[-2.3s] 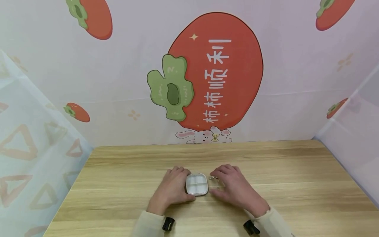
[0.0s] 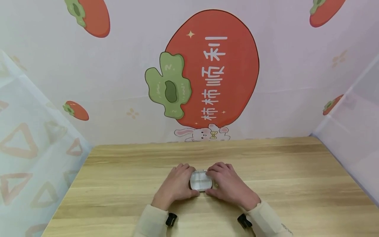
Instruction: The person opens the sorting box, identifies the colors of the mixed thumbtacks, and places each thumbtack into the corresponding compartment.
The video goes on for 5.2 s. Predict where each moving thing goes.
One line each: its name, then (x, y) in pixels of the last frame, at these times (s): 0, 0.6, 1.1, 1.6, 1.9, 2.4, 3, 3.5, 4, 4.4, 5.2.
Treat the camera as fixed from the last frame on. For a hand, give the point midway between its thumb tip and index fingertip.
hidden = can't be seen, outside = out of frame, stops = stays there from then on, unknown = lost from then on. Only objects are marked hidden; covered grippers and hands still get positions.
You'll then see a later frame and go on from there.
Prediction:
right hand: (203, 185) (203, 184) (203, 185) (202, 184) (203, 183) (203, 181) (204, 183) (204, 180) (204, 178) (204, 177) (205, 174)

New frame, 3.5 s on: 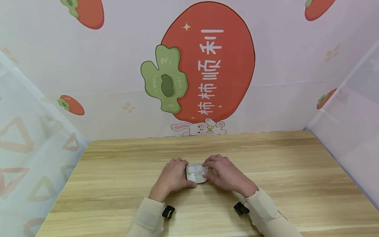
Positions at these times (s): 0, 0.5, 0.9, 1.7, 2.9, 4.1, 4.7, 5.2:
right hand: (200, 173) (200, 172) (201, 171) (201, 168) (202, 169) (202, 164) stops

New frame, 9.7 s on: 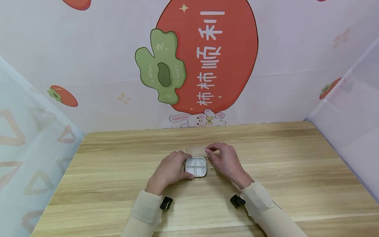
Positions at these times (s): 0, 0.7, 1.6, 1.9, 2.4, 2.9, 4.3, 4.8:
small yellow-green thumbtack: hidden (212, 169) hidden hidden hidden hidden (205, 159) (205, 158)
right hand: (203, 151) (208, 157) (210, 172) (210, 172) (209, 170) (206, 165) (204, 161) (203, 160)

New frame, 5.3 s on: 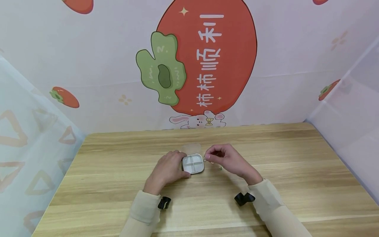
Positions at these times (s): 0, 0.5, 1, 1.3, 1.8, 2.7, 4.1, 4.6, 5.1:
right hand: (203, 159) (203, 157) (203, 157) (202, 158) (200, 163) (198, 167) stops

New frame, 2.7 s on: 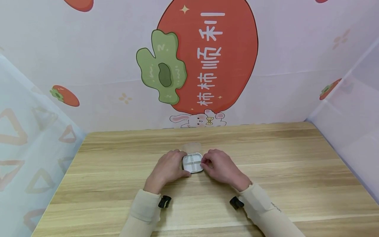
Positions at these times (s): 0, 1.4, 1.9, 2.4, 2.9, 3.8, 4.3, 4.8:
right hand: (198, 167) (198, 169) (198, 169) (198, 169) (198, 169) (204, 165) (210, 164) (218, 167)

